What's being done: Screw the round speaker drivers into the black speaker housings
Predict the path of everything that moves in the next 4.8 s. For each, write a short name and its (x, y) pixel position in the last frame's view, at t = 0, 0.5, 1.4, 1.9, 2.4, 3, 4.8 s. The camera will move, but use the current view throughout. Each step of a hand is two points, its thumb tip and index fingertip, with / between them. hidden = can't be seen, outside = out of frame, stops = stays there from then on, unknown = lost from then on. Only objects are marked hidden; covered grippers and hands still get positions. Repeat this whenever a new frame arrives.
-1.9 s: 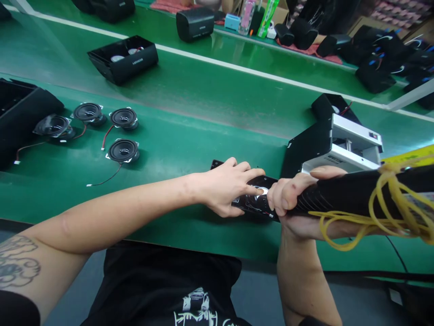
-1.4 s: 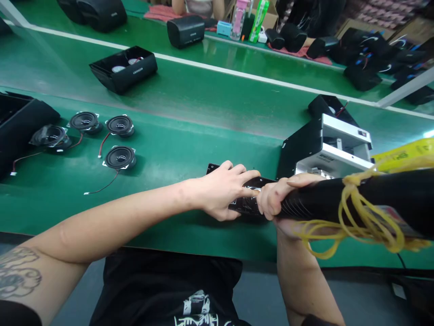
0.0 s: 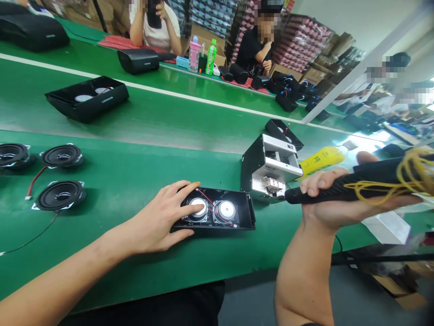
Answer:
black electric screwdriver with yellow bands: (363, 181) (285, 200) (255, 199) (256, 203) (359, 190) (365, 176) (269, 200)
right hand: outside/(352, 159) (312, 210)/(278, 203) (266, 215)/(236, 184) (243, 231)/(225, 194) outside/(351, 175) (426, 190)/(335, 164) (293, 191)/(274, 194)

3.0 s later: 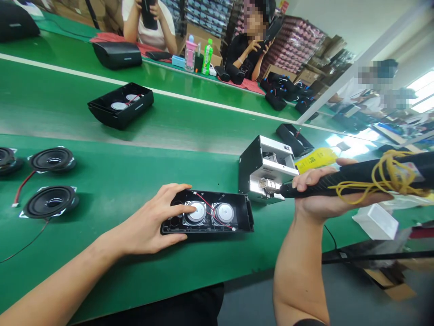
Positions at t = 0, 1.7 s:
black electric screwdriver with yellow bands: (359, 178) (269, 206)
right hand: (417, 193)/(330, 166) (293, 199)/(273, 199)

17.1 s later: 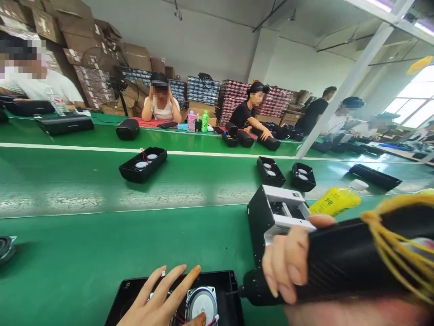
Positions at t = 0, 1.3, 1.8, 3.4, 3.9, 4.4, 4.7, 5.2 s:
black electric screwdriver with yellow bands: (353, 258) (268, 231) (262, 233) (416, 238) (417, 253) (317, 248) (240, 243) (220, 239)
black speaker housing with two drivers: (178, 303) (176, 312) (175, 314) hidden hidden (186, 300) (183, 301) (181, 302)
left hand: (185, 314)/(207, 301) (176, 323)/(204, 315) (173, 314)/(205, 312) unknown
right hand: outside/(319, 224) (302, 243)/(247, 215) (290, 245)/(241, 218) outside/(365, 216) outside/(368, 219) outside/(294, 212) (273, 262)/(219, 221) (247, 254)/(204, 222)

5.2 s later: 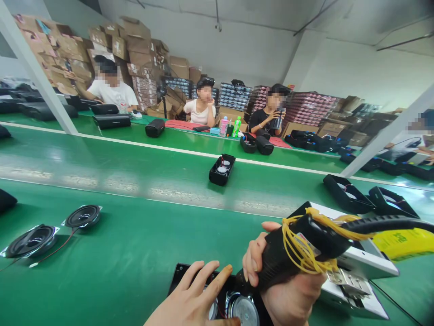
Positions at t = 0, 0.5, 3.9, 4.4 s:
black electric screwdriver with yellow bands: (292, 249) (276, 254) outside outside
right hand: (333, 273)/(266, 229) (304, 282)/(251, 238) unknown

